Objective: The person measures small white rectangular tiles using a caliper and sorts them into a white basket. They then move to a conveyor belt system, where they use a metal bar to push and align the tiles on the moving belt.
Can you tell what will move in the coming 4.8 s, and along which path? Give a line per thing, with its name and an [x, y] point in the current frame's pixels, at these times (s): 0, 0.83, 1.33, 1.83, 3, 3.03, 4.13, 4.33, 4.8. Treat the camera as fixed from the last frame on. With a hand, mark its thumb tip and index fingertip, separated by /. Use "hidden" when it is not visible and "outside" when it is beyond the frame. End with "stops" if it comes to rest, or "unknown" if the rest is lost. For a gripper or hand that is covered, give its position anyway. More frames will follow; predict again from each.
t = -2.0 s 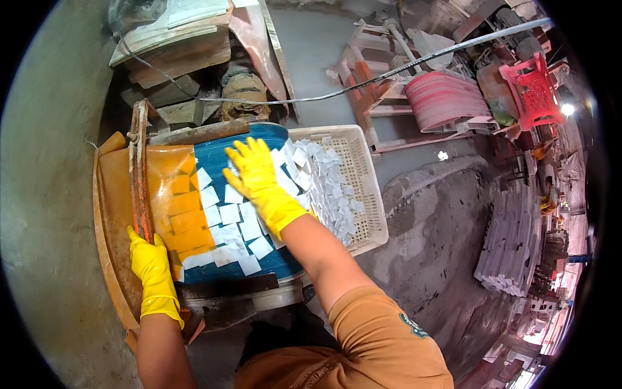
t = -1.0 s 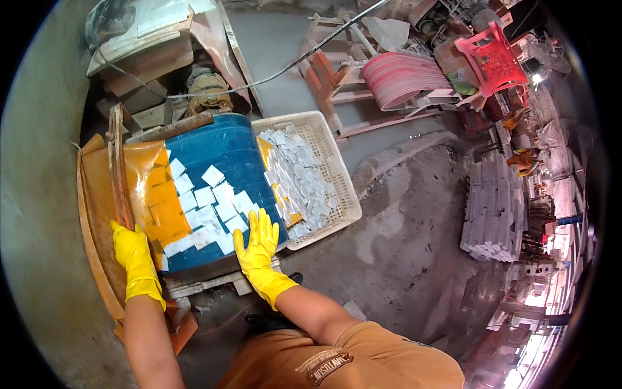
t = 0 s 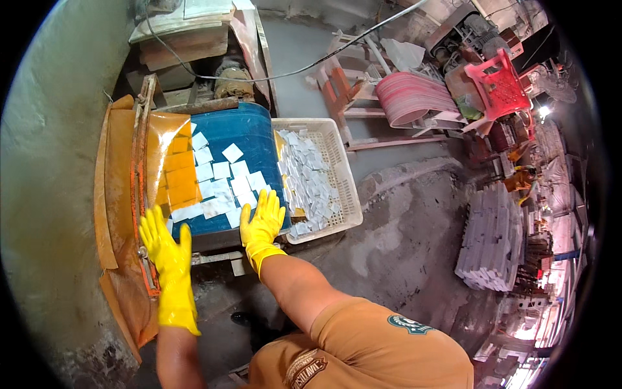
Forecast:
left hand: [182, 228]/[155, 207] outside [303, 382]/[304, 384] outside outside outside unknown
right hand: [248, 206]/[266, 190] [230, 216]/[241, 199] [239, 266]/[232, 244] [152, 331]/[135, 322] [46, 310]/[43, 292] [46, 310]/[43, 293] unknown

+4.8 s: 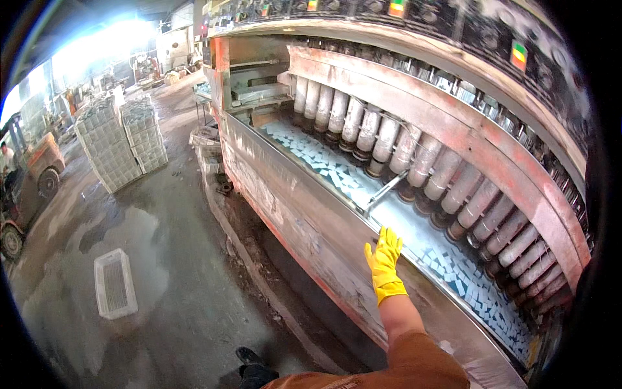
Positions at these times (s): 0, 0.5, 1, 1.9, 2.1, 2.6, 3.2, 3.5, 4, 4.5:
left hand: [221, 368]/[214, 367] [162, 291]/[159, 291] [171, 252]/[167, 258] [186, 169]/[186, 168] [197, 163]/[200, 161] [236, 118]/[240, 111] [261, 127]/[262, 125] [268, 129]/[270, 127] [277, 127]/[280, 123] [276, 126]/[279, 121]
right hand: [368, 246]/[386, 227] [351, 227]/[369, 212] [273, 164]/[287, 160] [267, 151]/[281, 154] [267, 149]/[282, 151] [280, 137]/[290, 137] [282, 137]/[289, 136] [271, 141]/[280, 139] [257, 139]/[270, 148] [252, 144]/[266, 152]

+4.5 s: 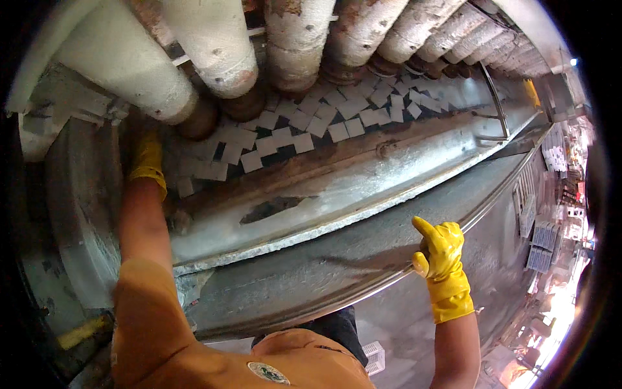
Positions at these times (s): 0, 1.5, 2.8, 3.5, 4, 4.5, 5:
small white square tile: hidden [241, 290] outside [224, 357] [205, 298] [186, 210] [193, 173]
left hand: [149, 128]/[140, 116] [239, 300]/[231, 287] outside [225, 364]/[213, 355] [204, 311]/[192, 297] [182, 216]/[175, 208] [190, 177]/[183, 171]
right hand: [408, 254]/[418, 220] [405, 233]/[410, 217] [397, 194]/[401, 177] [395, 176]/[398, 161] [388, 156]/[390, 139] [396, 186]/[399, 166] [401, 217]/[409, 194]

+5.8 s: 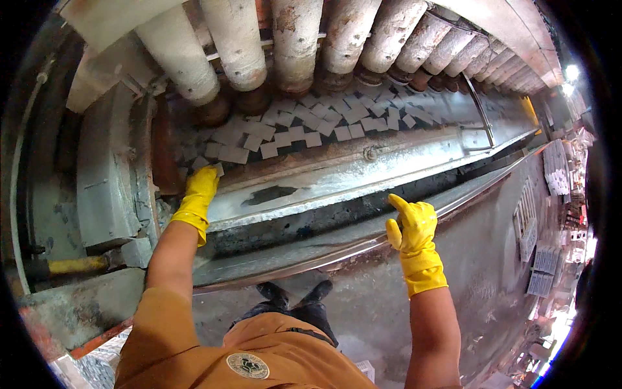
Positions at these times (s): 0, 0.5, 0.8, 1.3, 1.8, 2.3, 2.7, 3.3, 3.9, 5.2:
small white square tile: hidden hidden hidden hidden hidden [227, 171] [207, 166] [157, 151] [148, 132] hidden
left hand: [216, 176]/[213, 171] [217, 175]/[218, 171] [219, 175]/[221, 171] [230, 173]/[217, 164] [215, 176]/[202, 165] [226, 182]/[221, 167] [187, 138]/[190, 132] [144, 146]/[158, 127] [136, 126]/[143, 113] [196, 118]/[186, 110]
right hand: [385, 221]/[392, 197] [389, 227]/[395, 206] [386, 227]/[395, 204] [390, 228]/[396, 207] [385, 228]/[393, 204] [384, 225]/[393, 202] [366, 176]/[379, 158] [344, 133]/[357, 124] [355, 95]/[360, 86] [362, 145]/[369, 130]

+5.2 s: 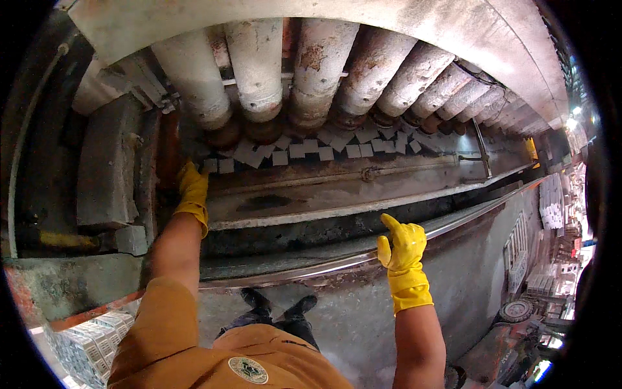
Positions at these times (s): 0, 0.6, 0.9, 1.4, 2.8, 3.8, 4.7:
left hand: [204, 168]/[192, 159] [215, 187]/[203, 178] [242, 233]/[232, 211] [209, 277]/[194, 265] [195, 265]/[179, 257] [190, 248]/[173, 244] [197, 241]/[183, 237]
right hand: [379, 234]/[386, 216] [382, 265]/[391, 248] [383, 268]/[390, 254] [379, 270]/[387, 261] [375, 263]/[383, 253] [373, 235]/[379, 225] [373, 219]/[377, 208]

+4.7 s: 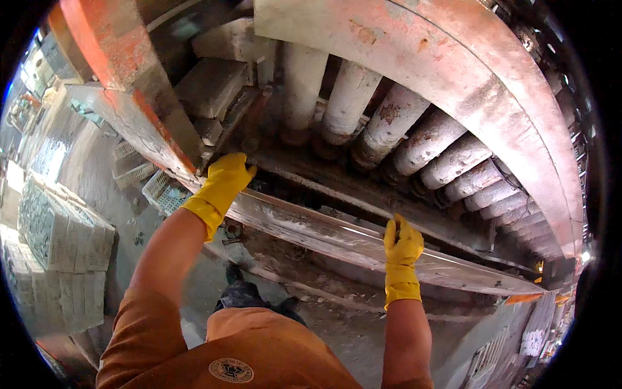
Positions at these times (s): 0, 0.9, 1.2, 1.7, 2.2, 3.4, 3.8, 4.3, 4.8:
small white square tile: hidden hidden hidden hidden [256, 138] [268, 181] hidden hidden hidden
left hand: [253, 168]/[242, 160] [267, 123]/[263, 113] [269, 114]/[266, 106] [264, 119]/[262, 115] [254, 138]/[249, 136] [264, 189]/[269, 178] [261, 205]/[262, 189] [226, 230]/[218, 223] [228, 197]/[216, 190]
right hand: [391, 221]/[398, 215] [375, 278]/[389, 267] [371, 284]/[386, 274] [362, 305]/[380, 294] [360, 308]/[377, 296] [364, 304]/[379, 292] [367, 296]/[380, 284] [370, 281]/[379, 274] [415, 259]/[422, 253]

